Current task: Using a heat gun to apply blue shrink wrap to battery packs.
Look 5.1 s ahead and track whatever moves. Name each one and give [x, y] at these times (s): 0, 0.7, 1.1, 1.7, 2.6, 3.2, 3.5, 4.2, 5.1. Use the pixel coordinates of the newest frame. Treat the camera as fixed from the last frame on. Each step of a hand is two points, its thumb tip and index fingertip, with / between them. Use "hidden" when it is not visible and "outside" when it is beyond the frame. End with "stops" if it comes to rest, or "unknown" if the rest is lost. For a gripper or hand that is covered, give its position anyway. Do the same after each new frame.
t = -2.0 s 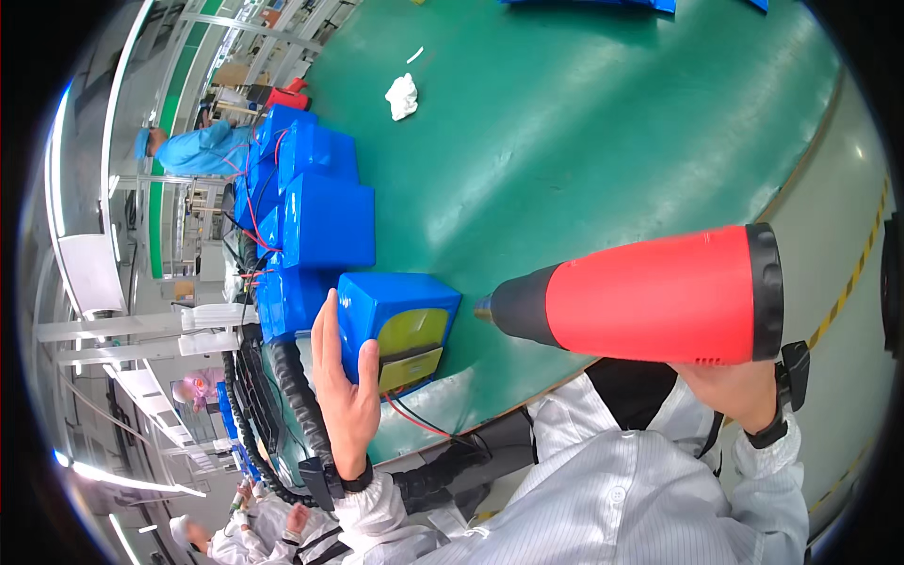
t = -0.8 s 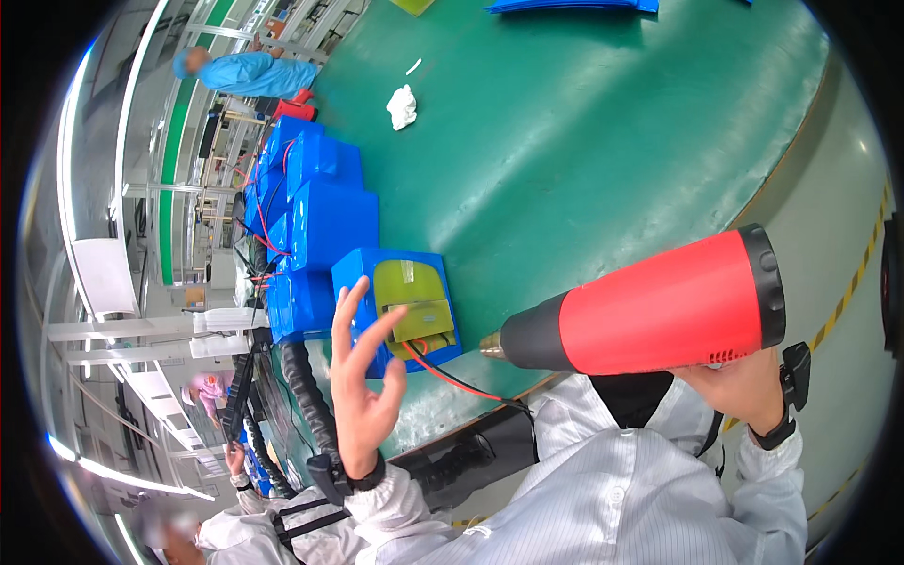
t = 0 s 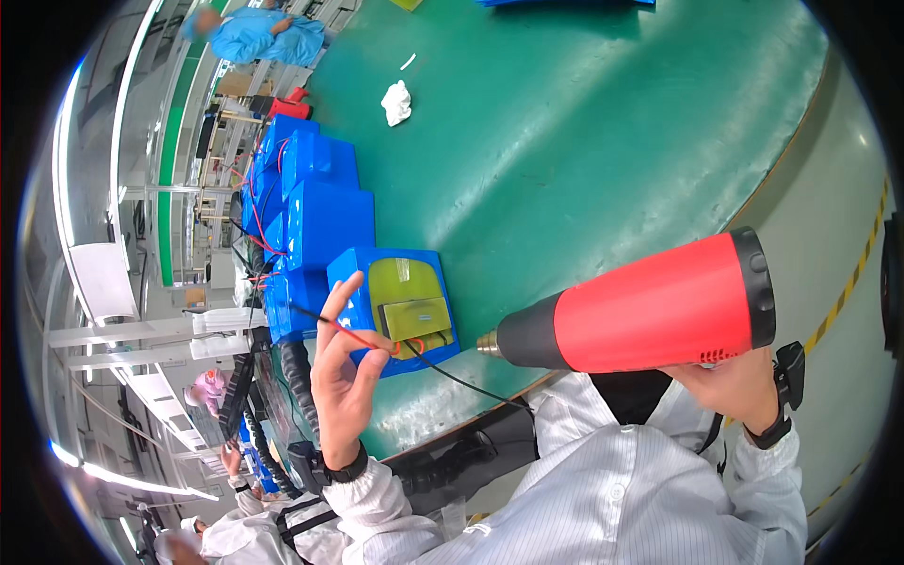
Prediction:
red and black heat gun: [638, 314] [671, 303] [631, 348] [640, 356] [598, 314] [596, 316] [609, 337] [617, 327] [603, 350]
blue shrink-wrapped battery pack with wires: [393, 308] [390, 308] [393, 319] [396, 312] [383, 345] stops
left hand: [400, 359]/[394, 350] [403, 358]/[397, 348] [397, 282]/[399, 275] [387, 250]/[385, 255] [323, 290]/[333, 299] [321, 290]/[331, 292] stops
right hand: [653, 357]/[675, 321] [690, 348]/[705, 308] [655, 403]/[665, 358] [676, 404]/[682, 372] [633, 373]/[645, 328] [633, 383]/[645, 330] [653, 403]/[667, 342] [660, 389]/[678, 346] [644, 401]/[654, 359]

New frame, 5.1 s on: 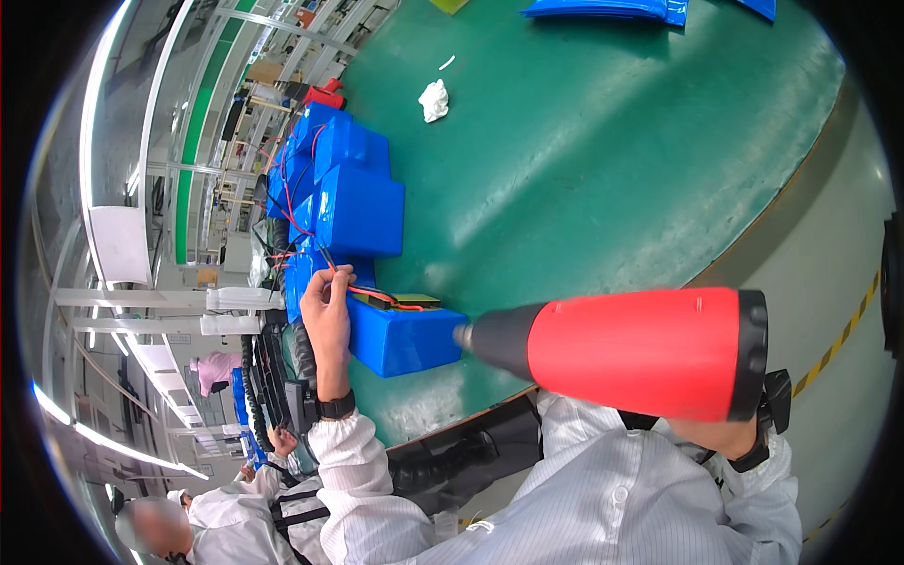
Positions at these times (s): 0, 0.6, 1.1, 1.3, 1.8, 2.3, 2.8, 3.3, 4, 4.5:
red and black heat gun: [619, 350] [629, 345] [631, 355] [642, 346] [633, 326] [638, 327] [642, 327] [725, 271] [670, 368] [670, 366]
blue shrink-wrapped battery pack with wires: [404, 332] [412, 306] [411, 304] [409, 305] [402, 304] [412, 307] [419, 305] [442, 321] [430, 331] [425, 333]
left hand: [341, 271]/[349, 273] [382, 236]/[389, 236] [401, 234]/[402, 233] [438, 228]/[435, 227] [453, 237]/[453, 237] [421, 228]/[412, 234] [393, 259]/[390, 261] [420, 369]/[424, 353] [456, 488]/[464, 479] [456, 445]/[462, 435]
right hand: [654, 403]/[666, 361] [660, 404]/[665, 368] [675, 381]/[691, 334] [687, 366]/[706, 316] [684, 373]/[699, 322] unknown

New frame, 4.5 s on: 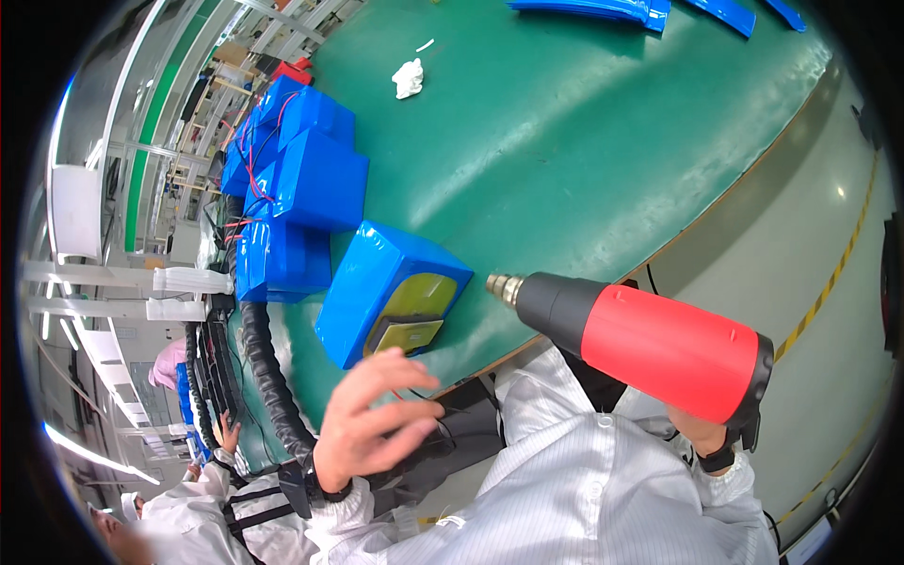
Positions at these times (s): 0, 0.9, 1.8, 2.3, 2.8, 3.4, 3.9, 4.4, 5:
red and black heat gun: [638, 339] [655, 313] [697, 258] [702, 248] [638, 282] [656, 260] [671, 217] [652, 68] outside
blue shrink-wrapped battery pack with wires: [393, 297] [388, 296] [386, 290] [381, 230] [390, 214] [404, 218] [393, 217] [403, 224] [403, 224]
left hand: [428, 421]/[435, 409] [361, 349]/[323, 301] [359, 361]/[322, 284] [324, 216]/[367, 180] [350, 180]/[360, 154] [346, 168]/[354, 130] [321, 173]/[336, 149] [347, 232]/[369, 222] [348, 232]/[373, 226]
right hand: [658, 389]/[669, 360] [675, 370]/[687, 346] [711, 328]/[724, 311] [718, 304]/[729, 293] [662, 343]/[674, 311] [690, 332]/[703, 293] [739, 294]/[764, 243] [756, 143]/[765, 67] unknown

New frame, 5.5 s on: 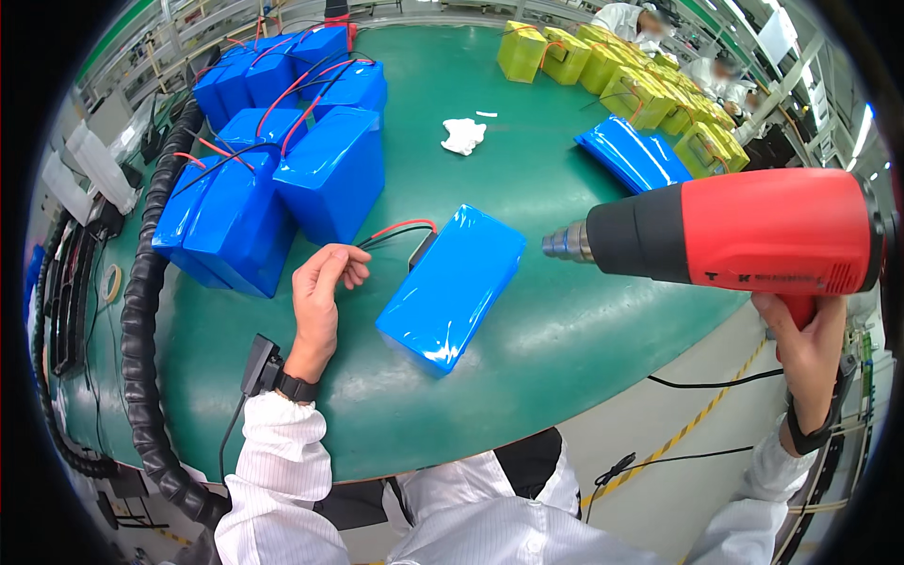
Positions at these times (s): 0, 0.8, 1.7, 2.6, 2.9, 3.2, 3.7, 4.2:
red and black heat gun: [727, 233] [659, 326] [639, 342] [639, 350] [638, 354] [629, 363] [598, 399] [582, 414]
right hand: [762, 301]/[791, 257] [663, 371]/[674, 350] [635, 379]/[657, 357] [629, 386]/[652, 362] [629, 391]/[652, 367] [621, 401]/[646, 374] [601, 440]/[622, 415] [586, 454]/[607, 430]

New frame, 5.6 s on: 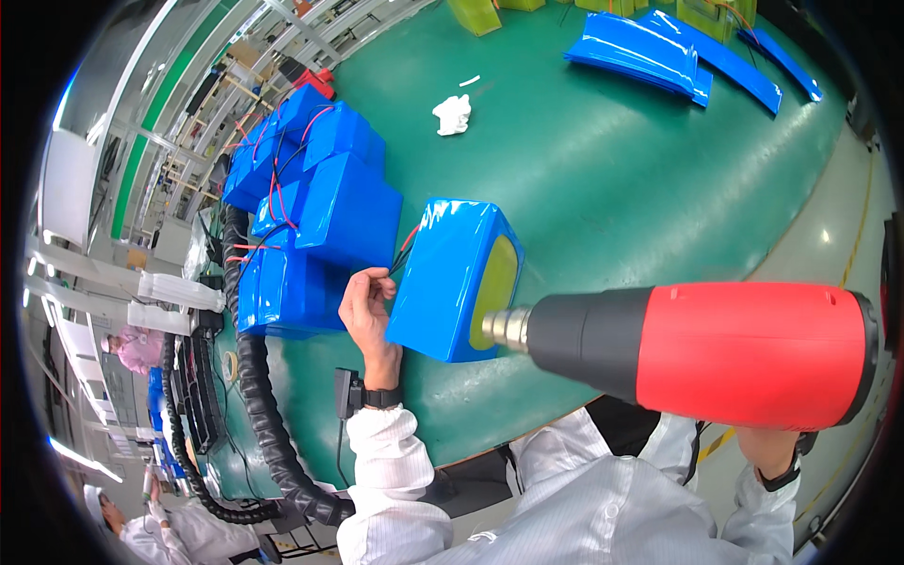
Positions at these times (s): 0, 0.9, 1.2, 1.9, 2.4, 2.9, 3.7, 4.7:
red and black heat gun: [692, 350] [718, 334] [685, 372] [663, 352] [675, 321] [692, 308] [710, 284] [701, 291]
blue shrink-wrapped battery pack with wires: [453, 278] [453, 278] [453, 278] [453, 278] [453, 278] [452, 296] [489, 286] [486, 289]
left hand: [354, 281]/[378, 276] [355, 285]/[379, 280] [354, 284]/[377, 279] [366, 292]/[366, 287] [396, 359]/[369, 336] [474, 357]/[400, 333] [435, 358]/[397, 303] [409, 341]/[384, 256]
right hand: [727, 402]/[738, 374] [731, 401]/[750, 366] [707, 412]/[725, 375] [673, 400]/[690, 367] [688, 369]/[704, 339] [705, 354]/[714, 332] [729, 329]/[738, 305] [717, 340]/[728, 315]

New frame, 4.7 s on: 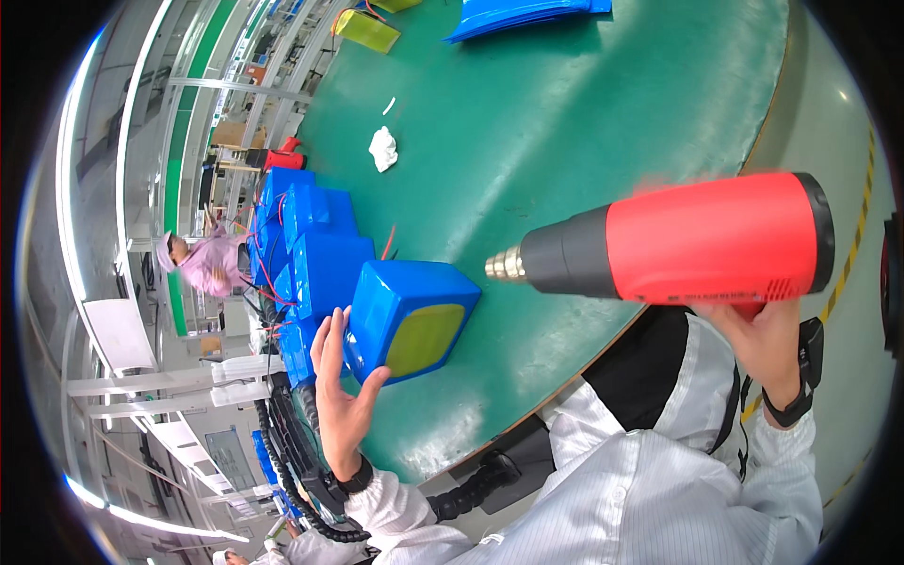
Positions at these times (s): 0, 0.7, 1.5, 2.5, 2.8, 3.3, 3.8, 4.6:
red and black heat gun: [671, 243] [644, 289] [682, 278] [642, 311] [644, 301] [640, 298] [652, 307] [729, 248]
blue shrink-wrapped battery pack with wires: [410, 319] [415, 347] [420, 352] [424, 349] [423, 348] [422, 347] [422, 346] [429, 328]
left hand: [385, 367]/[339, 311] [367, 360]/[354, 334] [402, 310]/[392, 280] [390, 328]/[371, 282] unknown
right hand: [704, 303]/[715, 266] [674, 353]/[681, 323] [710, 336]/[720, 305] [665, 369]/[674, 331] [664, 357]/[677, 319] [666, 354]/[675, 318] [677, 370]/[688, 330] [750, 319]/[763, 295]

